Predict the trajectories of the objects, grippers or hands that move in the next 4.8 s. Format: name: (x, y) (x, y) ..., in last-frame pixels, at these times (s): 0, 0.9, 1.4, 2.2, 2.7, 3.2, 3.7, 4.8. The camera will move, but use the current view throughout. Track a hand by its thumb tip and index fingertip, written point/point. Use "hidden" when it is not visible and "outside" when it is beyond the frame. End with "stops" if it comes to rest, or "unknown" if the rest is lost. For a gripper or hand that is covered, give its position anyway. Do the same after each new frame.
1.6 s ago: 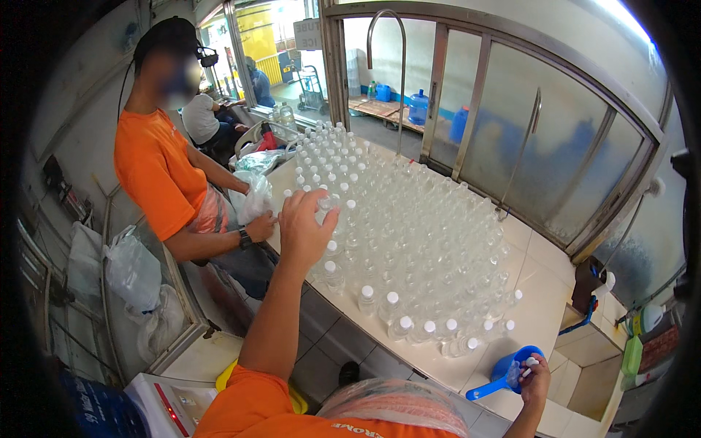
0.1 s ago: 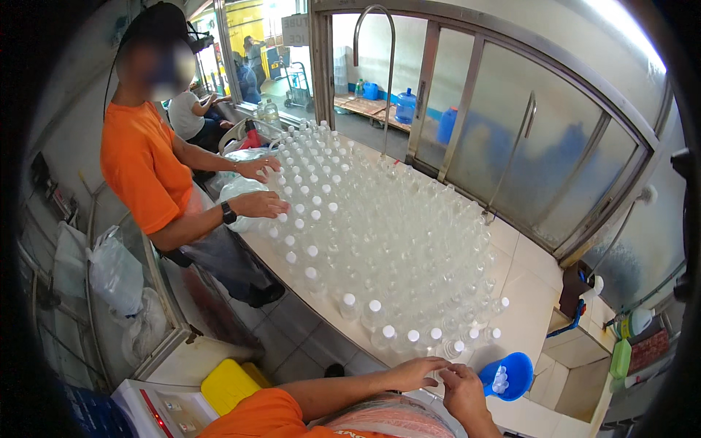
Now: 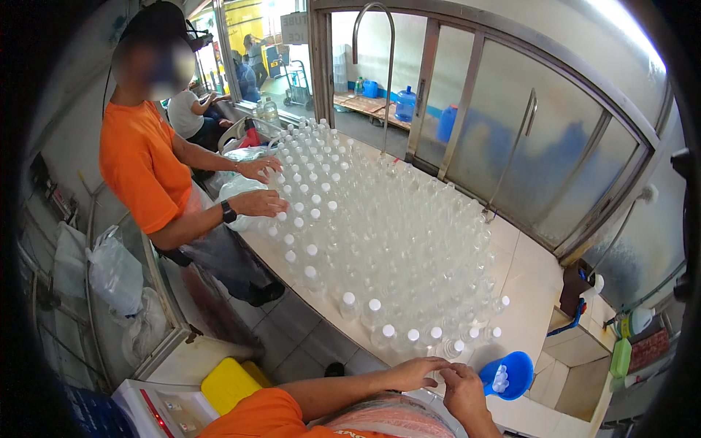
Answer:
clear plastic water bottle: (434, 380) (435, 376) (436, 374) (421, 364) (337, 282) (314, 212) hidden hidden
clear plastic water bottle: hidden hidden hidden hidden hidden hidden (334, 261) (314, 294)
left hand: (434, 385)/(450, 365) (434, 382)/(449, 363) (437, 382)/(451, 363) (411, 361)/(401, 338) (350, 296)/(338, 263) (323, 222)/(314, 196) (322, 240)/(321, 228) (298, 271)/(329, 283)
right hand: (447, 381)/(444, 374) (445, 383)/(446, 372) (443, 375)/(450, 369) (460, 352)/(447, 376) (414, 285)/(416, 281) (359, 270)/(358, 254) (342, 263)/(335, 257) (336, 294)/(349, 273)

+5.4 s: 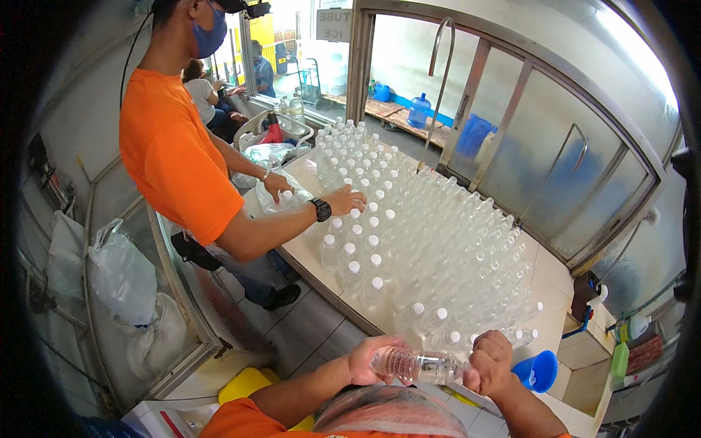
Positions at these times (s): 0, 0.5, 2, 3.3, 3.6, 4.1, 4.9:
clear plastic water bottle: (421, 366) (394, 345) (387, 285) stops
clear plastic water bottle: hidden hidden (417, 278) (458, 346) (458, 339) (431, 356) (412, 284)
left hand: (399, 339)/(414, 354) (384, 360)/(385, 331) (388, 319)/(378, 307) (421, 320)/(435, 326) (413, 319)/(427, 321) (410, 350)/(413, 336) (418, 286)/(417, 263)
right hand: (459, 367)/(471, 356) (421, 324)/(430, 332) (412, 281)/(415, 279) (500, 344)/(499, 345) (493, 339)/(496, 339) (468, 336)/(469, 357) (458, 268)/(468, 264)

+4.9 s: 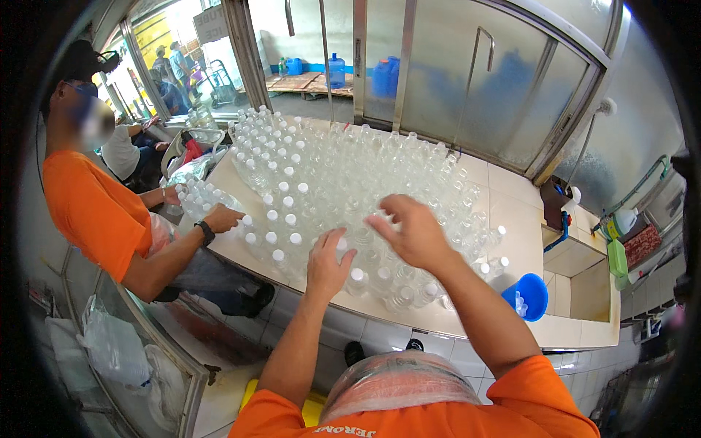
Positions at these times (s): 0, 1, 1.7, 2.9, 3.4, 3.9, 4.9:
clear plastic water bottle: hidden (339, 256) (434, 311) (443, 327) (450, 321) (461, 311) hidden
left hand: (352, 252)/(342, 228) (368, 253)/(357, 240) (454, 322)/(440, 282) (449, 341)/(445, 297) (421, 305)/(431, 306) (464, 327)/(464, 286) (397, 272)/(391, 251)
right hand: (376, 223)/(389, 214) (515, 301)/(513, 289) (464, 317)/(453, 308) (454, 334)/(457, 318) (493, 315)/(502, 308) (477, 301)/(493, 295) (512, 303)/(510, 299)

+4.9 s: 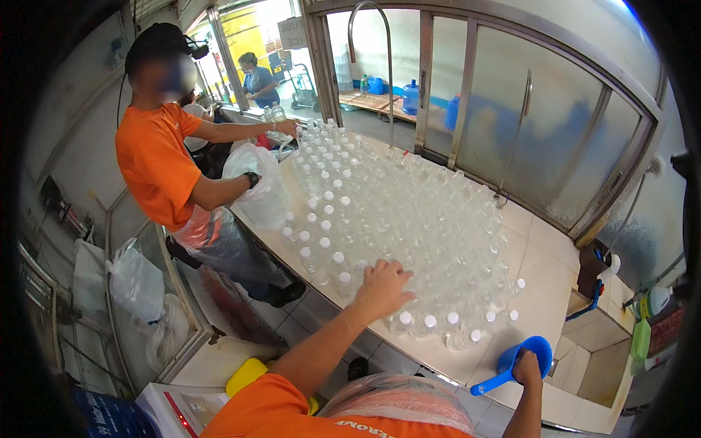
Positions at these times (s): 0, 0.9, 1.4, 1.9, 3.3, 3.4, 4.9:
blue plastic scoop: (522, 361) (525, 362) (526, 376) stops
clear plastic water bottle: (394, 280) (405, 278) (428, 342) (417, 361) (443, 362) (439, 360) (412, 304)
handful of white bottle caps: hidden (533, 359) (463, 350) hidden hidden hidden hidden
left hand: (407, 298)/(408, 277) (415, 281)/(409, 258) (435, 357)/(434, 326) (419, 374)/(426, 343) (419, 358)/(428, 343) (420, 365)/(427, 344) (414, 303)/(418, 283)
right hand: (517, 362)/(517, 357) (531, 360)/(533, 357) (463, 360)/(461, 344) (419, 368)/(418, 358) (487, 351)/(490, 359) (486, 345)/(483, 363) (519, 369)/(521, 364)

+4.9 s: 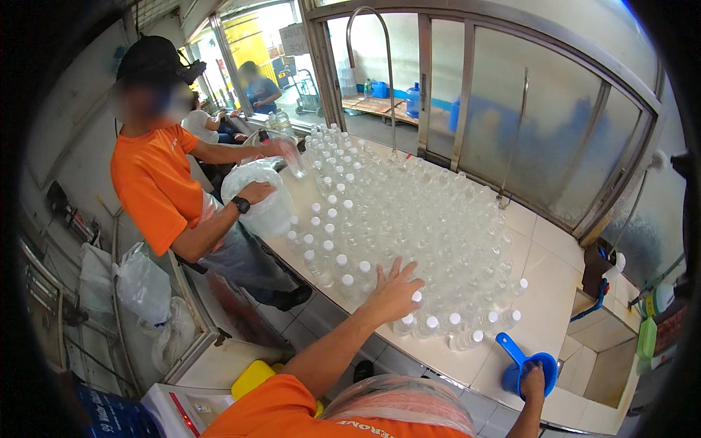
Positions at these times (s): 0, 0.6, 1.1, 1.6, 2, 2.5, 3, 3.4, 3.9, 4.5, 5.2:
blue plastic scoop: (529, 373) (531, 373) (501, 383) stops
clear plastic water bottle: hidden (430, 285) (436, 286) (434, 341) (418, 348) (422, 359) (431, 361) (421, 360) (435, 360) (455, 353) (453, 324)
handful of white bottle caps: hidden (540, 359) (544, 364) (484, 349) hidden hidden hidden hidden hidden hidden hidden
left hand: (417, 305)/(420, 285) (434, 312)/(437, 296) (444, 292)/(442, 271) (440, 351)/(435, 324) (428, 363)/(432, 329) (428, 373)/(438, 339) (428, 382)/(452, 352) (409, 344)/(432, 320) (413, 337)/(429, 344) (424, 314)/(446, 328) (454, 336)/(454, 298)
right hand: (524, 370)/(526, 365) (536, 363)/(537, 355) (549, 356)/(551, 353) (469, 355)/(473, 339) (434, 359)/(419, 347) (431, 368)/(421, 357) (433, 373)/(435, 360) (439, 370)/(450, 351) (482, 350)/(488, 359) (495, 361)/(513, 364) (469, 305)/(484, 312)

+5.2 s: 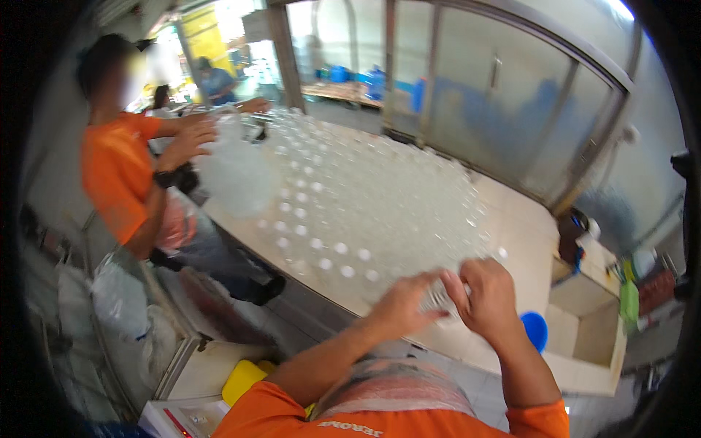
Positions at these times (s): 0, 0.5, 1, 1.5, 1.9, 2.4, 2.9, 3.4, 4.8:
blue plastic scoop: (533, 332) (533, 332) (533, 332) (533, 332) (533, 332) (533, 332) (533, 332) (533, 332) (519, 335)
clear plastic water bottle: (440, 297) (399, 253) hidden hidden hidden (419, 281) (419, 281) (419, 281) hidden
clear plastic water bottle: hidden hidden (450, 290) (451, 288) (483, 262) (462, 328) (469, 313) (460, 312) (419, 270)
left hand: (443, 309)/(437, 271) (413, 267)/(401, 235) (416, 289)/(419, 271) (419, 284)/(419, 268) (418, 258)/(425, 252) (449, 291)/(457, 315) (455, 314)/(454, 298) (432, 295)/(434, 292) (431, 271)/(427, 258)
right hand: (456, 276)/(471, 282) (465, 282)/(460, 270) (459, 284)/(452, 277) (454, 281)/(459, 280) (516, 270)/(514, 254) (506, 336)/(524, 330) (508, 299)/(504, 314) (503, 295)/(501, 315) (506, 332)/(507, 328)

